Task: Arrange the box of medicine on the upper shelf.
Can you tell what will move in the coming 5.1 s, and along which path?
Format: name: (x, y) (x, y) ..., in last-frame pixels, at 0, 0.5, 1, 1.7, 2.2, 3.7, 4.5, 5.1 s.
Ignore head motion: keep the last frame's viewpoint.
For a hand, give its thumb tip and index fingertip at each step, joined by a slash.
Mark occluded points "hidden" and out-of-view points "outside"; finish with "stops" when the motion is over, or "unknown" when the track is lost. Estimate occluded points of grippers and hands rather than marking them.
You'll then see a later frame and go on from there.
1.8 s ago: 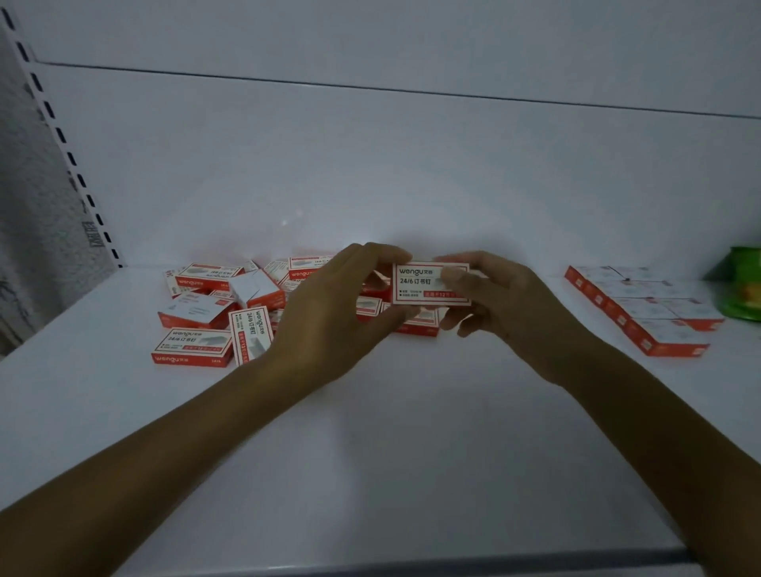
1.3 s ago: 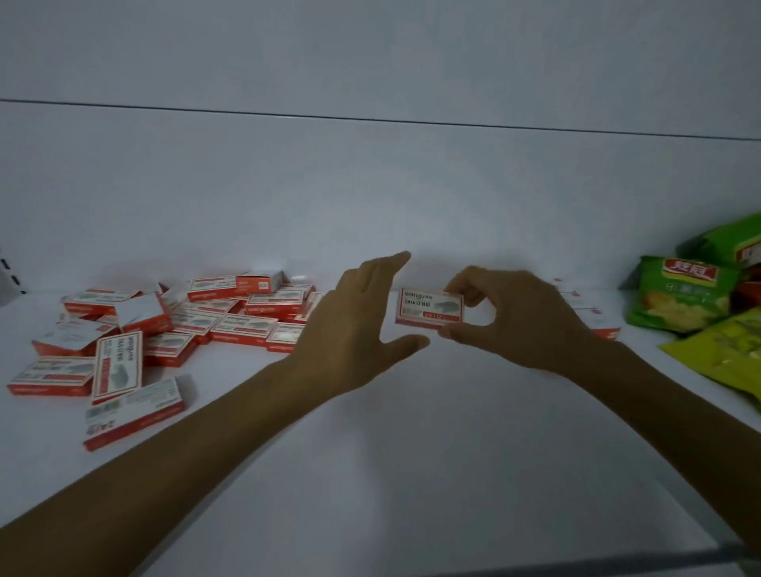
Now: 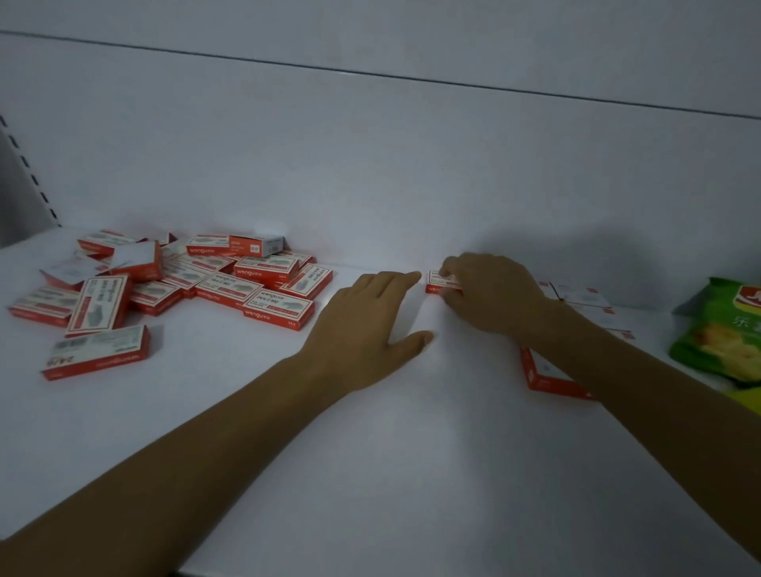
red and white staple box: (278, 309) (289, 306) (334, 316) (330, 318) (378, 313) (392, 277) (399, 276) (399, 276)
red and white staple box: (307, 281) (307, 281) (307, 281) (307, 281) hidden hidden (280, 325) (340, 305)
left hand: (435, 326)/(420, 264) (264, 271)/(261, 247) (323, 344)/(307, 267) (316, 336)/(315, 291) (387, 302)/(380, 249) (372, 318)/(364, 247) (276, 357)/(252, 277) (320, 348)/(304, 263)
right hand: (443, 280)/(445, 270) (283, 314)/(295, 284) (349, 336)/(345, 298) (343, 337)/(342, 291) (390, 304)/(389, 274) (378, 288)/(390, 263) (272, 347)/(285, 304) (332, 338)/(345, 283)

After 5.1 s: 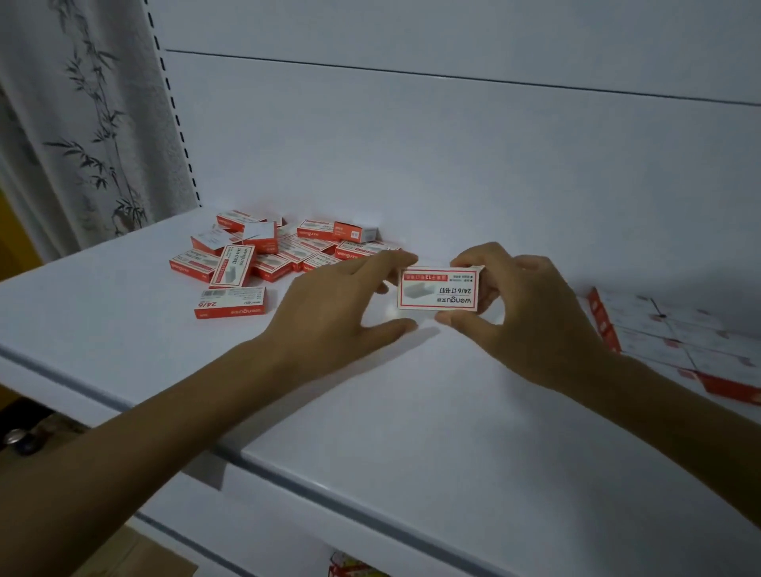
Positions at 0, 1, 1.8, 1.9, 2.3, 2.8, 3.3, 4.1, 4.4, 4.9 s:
red and white staple box: (440, 289) (591, 294) (566, 388) (562, 392) (560, 392) (543, 384) (532, 302) stops
left hand: (421, 322)/(416, 246) (585, 297)/(604, 297) (557, 334)/(570, 343) (556, 339)/(549, 337) (553, 350)/(541, 331) (545, 319)/(544, 291) (511, 333)/(508, 306) (498, 334)/(504, 308) (521, 350)/(527, 328) (319, 334)/(333, 282)
right hand: (434, 314)/(448, 268) (576, 341)/(610, 292) (520, 412)/(539, 339) (518, 411)/(543, 351) (517, 402)/(548, 368) (525, 409)/(520, 372) (501, 318)/(521, 300) (505, 312)/(528, 295) (498, 313)/(516, 290) (327, 331)/(343, 289)

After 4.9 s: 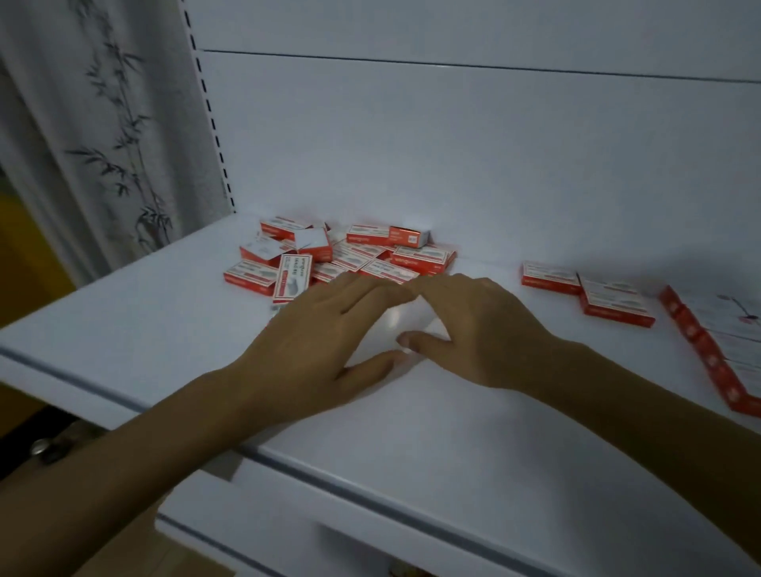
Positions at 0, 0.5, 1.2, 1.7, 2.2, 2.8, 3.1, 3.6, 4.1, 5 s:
red and white staple box: (302, 316) (290, 314) (347, 245) (354, 266) (298, 202) (373, 212) (424, 264) (536, 322) (529, 321) (547, 292)
left hand: (404, 352)/(408, 294) (278, 331)/(299, 254) (307, 260)/(318, 186) (313, 276)/(330, 212) (293, 226)/(277, 183) (317, 296)/(318, 181) (384, 283)/(401, 178) (526, 335)/(535, 271) (551, 343)/(532, 268) (543, 329)/(527, 277)
right hand: (400, 346)/(407, 299) (285, 320)/(298, 273) (350, 226)/(347, 238) (361, 234)/(344, 261) (301, 232)/(299, 232) (355, 215)/(366, 204) (411, 264)/(427, 244) (521, 341)/(529, 299) (525, 351)/(521, 306) (552, 326)/(563, 285)

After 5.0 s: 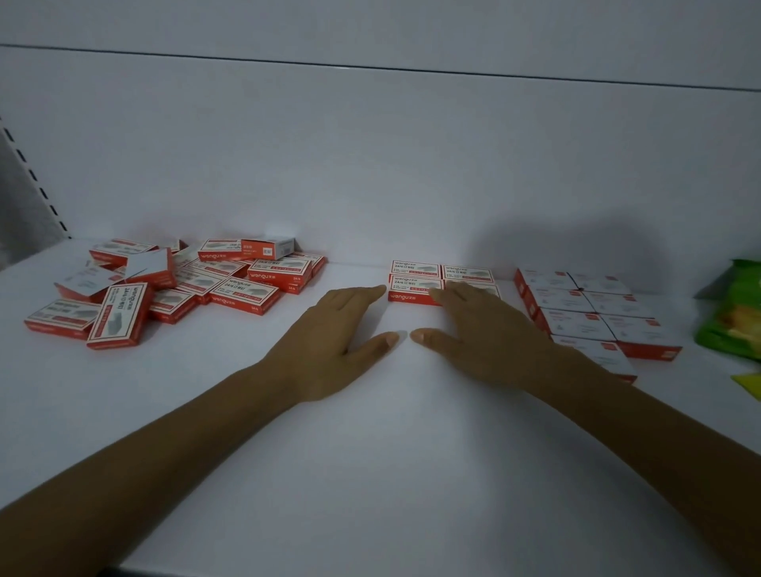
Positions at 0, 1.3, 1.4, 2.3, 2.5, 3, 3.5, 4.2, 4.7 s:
red and white staple box: (120, 314) (119, 312) (130, 308) (191, 366) (239, 377) (399, 374) (406, 314) (406, 304) (407, 306)
left hand: (396, 333)/(388, 278) (51, 365)/(80, 296) (13, 380)/(45, 308) (124, 405)/(148, 314) (166, 420)/(204, 333) (354, 388)/(372, 303) (398, 329)/(394, 277) (383, 336)/(383, 282) (384, 341)/(383, 287)
right hand: (413, 325)/(427, 280) (99, 318)/(149, 284) (58, 328)/(135, 283) (151, 423)/(162, 342) (194, 435)/(216, 359) (398, 395)/(405, 353) (411, 339)/(396, 316) (402, 333)/(406, 300) (401, 334)/(402, 296)

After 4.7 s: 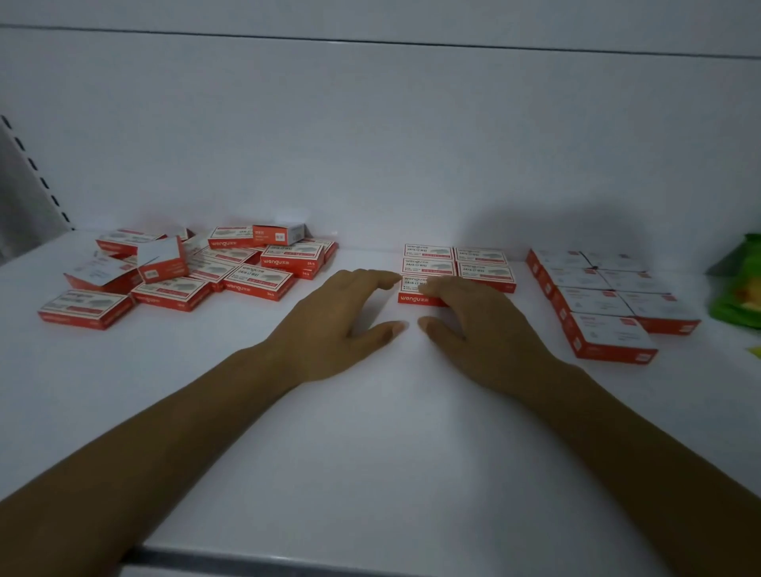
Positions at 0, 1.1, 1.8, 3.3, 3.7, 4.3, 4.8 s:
white box with red sides: (279, 233) (275, 234) (151, 173) (712, 353) (685, 345) stops
left hand: (405, 323)/(401, 269) (169, 302)/(190, 247) (125, 205)/(134, 123) (665, 383)/(651, 332) (660, 384)/(642, 344) (666, 382)/(647, 338) (660, 386)/(643, 339)
right hand: (421, 316)/(419, 278) (260, 237)/(273, 217) (146, 139)/(139, 140) (734, 381)/(718, 330) (702, 361)/(673, 331) (679, 356)/(677, 320) (674, 361)/(695, 300)

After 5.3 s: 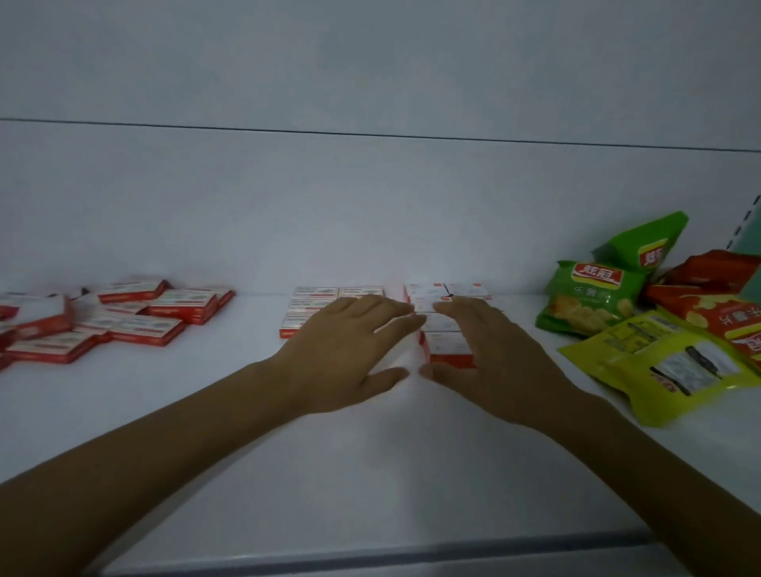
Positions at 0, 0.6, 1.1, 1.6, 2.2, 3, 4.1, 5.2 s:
white box with red sides: (43, 315) (43, 315) (14, 312) outside outside (454, 386) (460, 369) (449, 376)
left hand: (409, 366)/(414, 317) outside/(18, 347) outside outside outside (461, 416)/(461, 311) (455, 389)/(443, 328) (262, 361)/(263, 283)
right hand: (414, 361)/(429, 295) (18, 379)/(48, 311) (3, 328)/(23, 306) outside outside (464, 359)/(472, 388) (464, 384)/(472, 349) (258, 350)/(275, 273)

